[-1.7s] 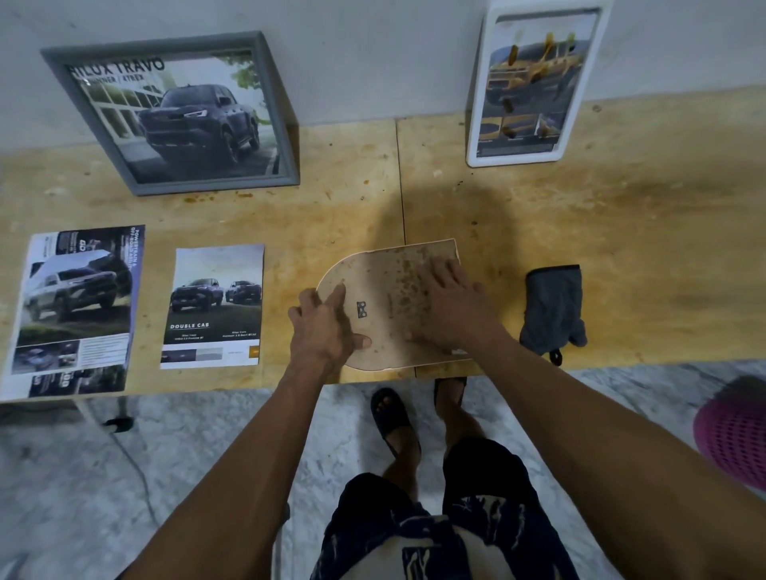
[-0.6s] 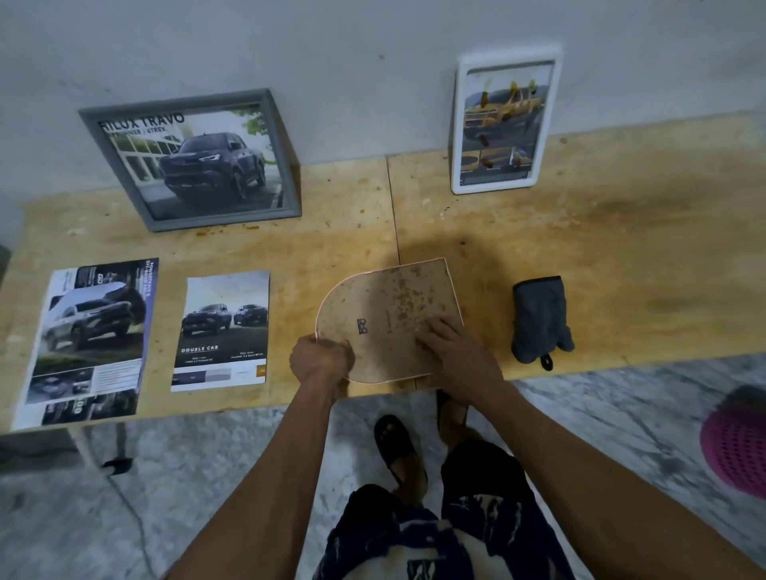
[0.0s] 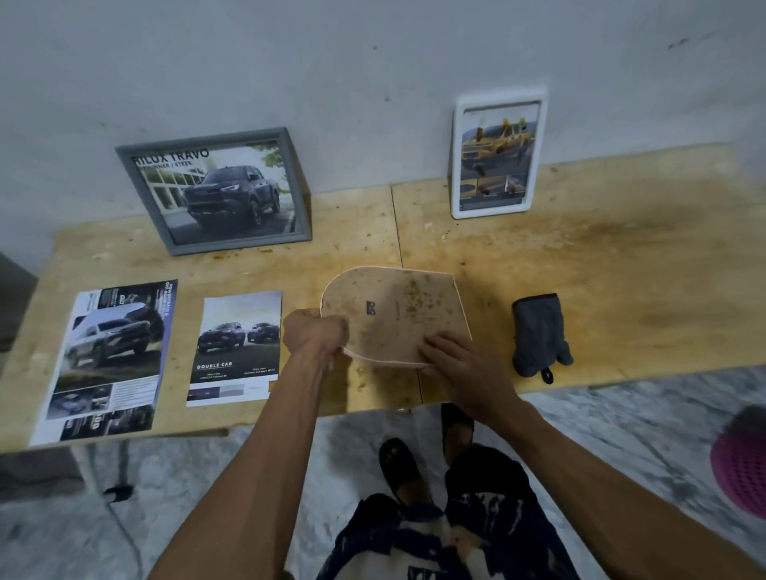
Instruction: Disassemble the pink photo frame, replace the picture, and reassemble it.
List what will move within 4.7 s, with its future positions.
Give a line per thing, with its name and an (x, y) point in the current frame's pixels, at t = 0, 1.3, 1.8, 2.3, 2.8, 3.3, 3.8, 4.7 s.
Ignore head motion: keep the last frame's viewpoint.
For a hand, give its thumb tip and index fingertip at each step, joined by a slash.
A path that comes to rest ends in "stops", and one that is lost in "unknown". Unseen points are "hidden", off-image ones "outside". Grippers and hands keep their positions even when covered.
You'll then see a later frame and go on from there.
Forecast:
pink arched photo frame: (396, 316) (407, 284) (407, 288) stops
dark gray cleaning mitt: (540, 335) (540, 335) (540, 335) (537, 317) (491, 286) (458, 268) (427, 273) (387, 259)
left hand: (351, 325)/(336, 321) (404, 340)/(375, 308) (399, 352)/(363, 310) (400, 350)/(363, 308) (400, 353)/(365, 313) (399, 352)/(361, 311) (379, 308)/(360, 287) (360, 299)/(351, 288)
right hand: (428, 366)/(425, 345) (455, 287)/(451, 280) (464, 299)/(461, 290) (527, 331)/(541, 311) (485, 260)/(484, 274) (458, 250)/(456, 260) (421, 281)/(431, 259) (389, 276)/(387, 250)

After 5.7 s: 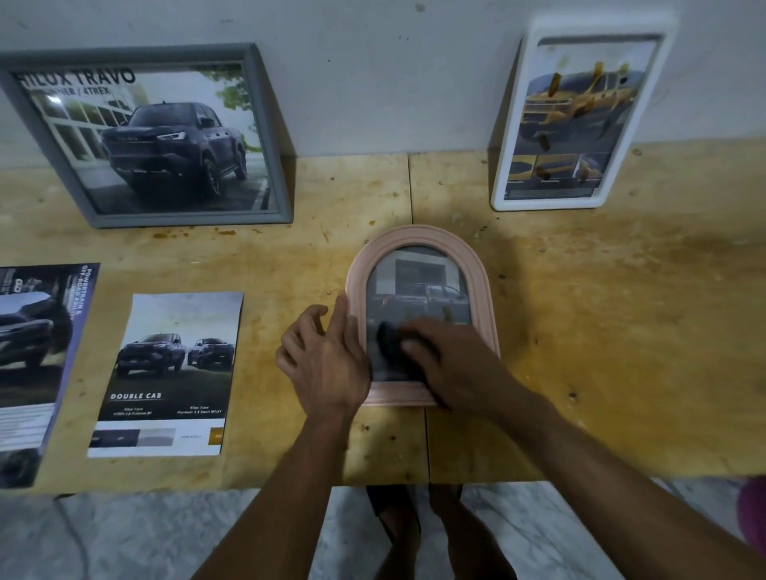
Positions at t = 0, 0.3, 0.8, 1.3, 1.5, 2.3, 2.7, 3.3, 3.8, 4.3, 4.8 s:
dark gray cleaning mitt: (400, 344) (410, 267) (407, 365) (447, 270) (429, 273) (459, 317) (435, 277) (385, 310) (391, 347) (423, 348) (478, 338)
right hand: (406, 340)/(393, 329) (414, 279)/(412, 259) (411, 374)/(410, 366) (444, 259)/(447, 244) (434, 283)/(435, 270) (466, 287)/(473, 288) (439, 299)/(449, 254) (388, 333)/(389, 313) (391, 333)/(389, 326) (426, 382)/(424, 365) (478, 363)/(478, 358)

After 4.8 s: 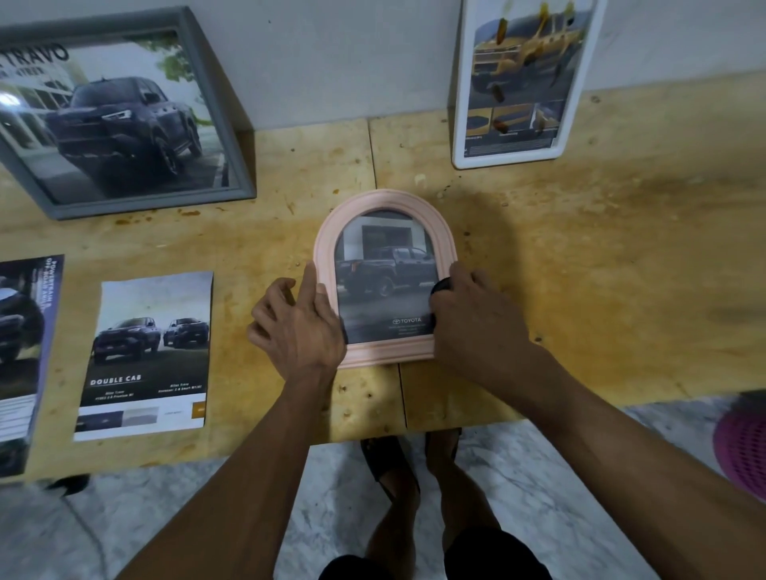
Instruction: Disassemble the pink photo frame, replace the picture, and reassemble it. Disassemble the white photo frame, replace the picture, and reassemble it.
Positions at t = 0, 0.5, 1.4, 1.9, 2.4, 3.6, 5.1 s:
pink arched photo frame: (388, 279) (389, 280) (390, 279) (391, 269) (351, 217) (332, 79) (330, 81)
dark gray cleaning mitt: (440, 291) (539, 300) (543, 320) stops
left hand: (317, 290)/(311, 271) (318, 290)/(312, 272) (320, 285)/(317, 275) (319, 269)/(307, 260) (252, 214)/(254, 213) (262, 86)/(249, 68) (468, 85)/(462, 81)
right hand: (444, 315)/(444, 311) (522, 335)/(511, 328) (448, 279)/(451, 282) (469, 263)/(471, 255) (449, 207)/(445, 198) (404, 90)/(406, 74) (634, 81)/(627, 65)

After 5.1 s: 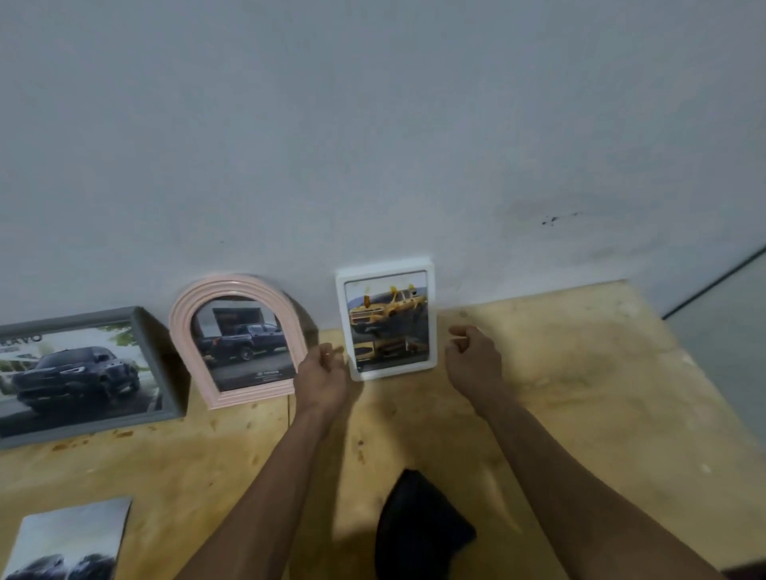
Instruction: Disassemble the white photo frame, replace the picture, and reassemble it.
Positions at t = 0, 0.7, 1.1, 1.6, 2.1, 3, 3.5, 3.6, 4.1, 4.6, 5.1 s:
white photo frame: (388, 321) (392, 322) (384, 381) (236, 571) outside (252, 567) (256, 566) (259, 564) stops
brown rectangular backing board with stand: hidden hidden hidden hidden hidden outside outside outside (248, 573) (243, 573) (242, 576)
yellow truck picture with safety-page reverse: (388, 322) (393, 323) (384, 381) (234, 574) hidden hidden hidden hidden hidden hidden hidden
left hand: (336, 352)/(336, 343) (347, 315)/(353, 319) (321, 368)/(337, 378) outside outside outside (200, 574)/(188, 527) (197, 570)/(190, 529) (206, 551)/(185, 517) (209, 533)/(181, 512) (213, 531)/(191, 534)
right hand: (452, 344)/(451, 327) (444, 305)/(439, 302) (437, 342)/(432, 343) (325, 575)/outside outside outside/(316, 568) outside/(312, 520) outside/(311, 515) outside/(309, 510) stops

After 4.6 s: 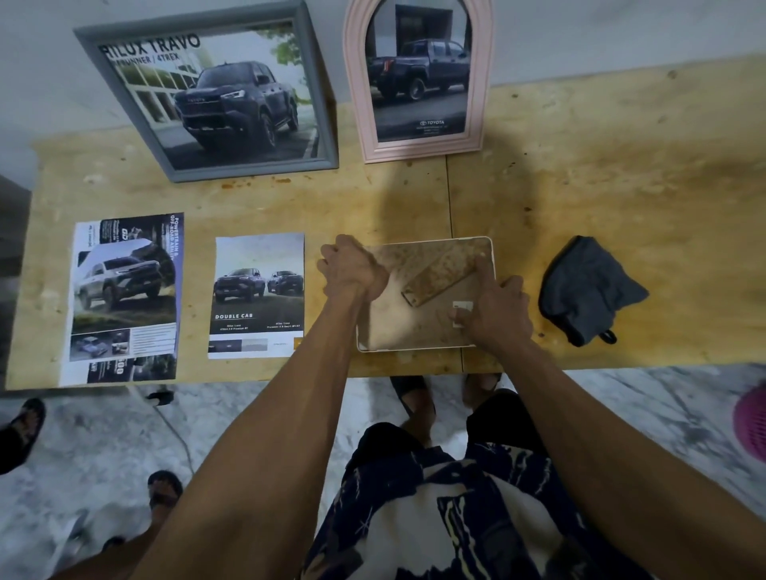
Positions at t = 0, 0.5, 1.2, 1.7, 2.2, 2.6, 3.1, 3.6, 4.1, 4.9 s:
brown rectangular backing board with stand: (425, 294) (423, 296) (419, 294) (396, 294) (399, 272) (494, 246) (567, 188) (565, 191) (579, 182) (579, 182)
left hand: (383, 266)/(354, 248) (389, 263)/(364, 267) (383, 302)/(357, 307) (349, 309)/(334, 302) (345, 292)/(341, 283) (460, 255)/(423, 231) (527, 184)/(521, 167) (531, 186)/(521, 185) (501, 218)/(486, 201) (377, 282)/(358, 253)
right hand: (454, 308)/(480, 257) (455, 310)/(480, 259) (458, 312)/(485, 255) (470, 305)/(477, 273) (477, 266)/(483, 252) (578, 246)/(592, 232) (660, 173)/(653, 174) (651, 185)/(652, 177) (591, 204)/(590, 184) (468, 323)/(475, 270)

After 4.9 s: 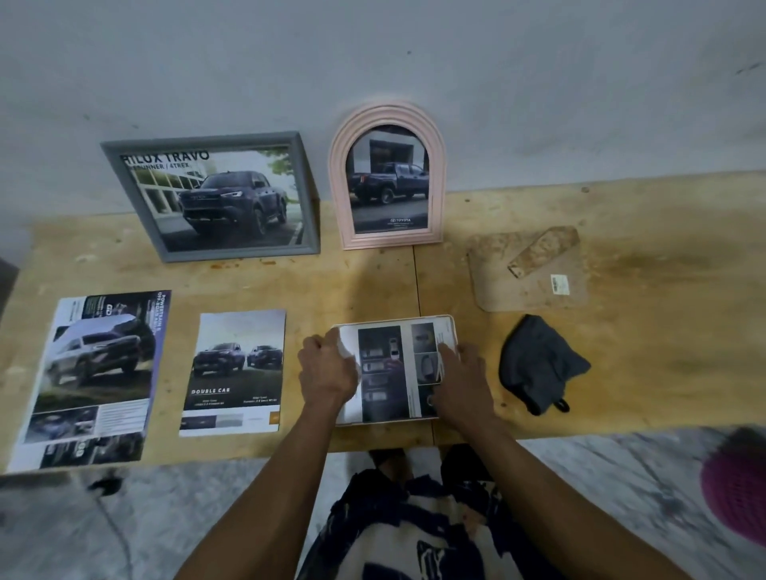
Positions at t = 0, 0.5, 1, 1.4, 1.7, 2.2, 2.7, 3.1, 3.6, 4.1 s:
yellow truck picture with safety-page reverse: (395, 371) (394, 371) (394, 366) (380, 385) (368, 409) (204, 385) (79, 392) (96, 389) stops
left hand: (352, 355)/(335, 329) (347, 340)/(340, 332) (345, 347)/(347, 351) (334, 360)/(341, 360) (325, 417)/(303, 401) (163, 397)/(147, 385) (40, 398)/(31, 384) (50, 403)/(61, 384) (120, 376)/(117, 364) (203, 374)/(194, 365)
right hand: (437, 394)/(441, 345) (437, 394)/(441, 354) (444, 366)/(449, 330) (414, 341)/(405, 332) (421, 377)/(413, 376) (248, 390)/(239, 378) (135, 394)/(114, 387) (135, 389)/(136, 380) (192, 377)/(196, 363) (252, 383)/(276, 367)

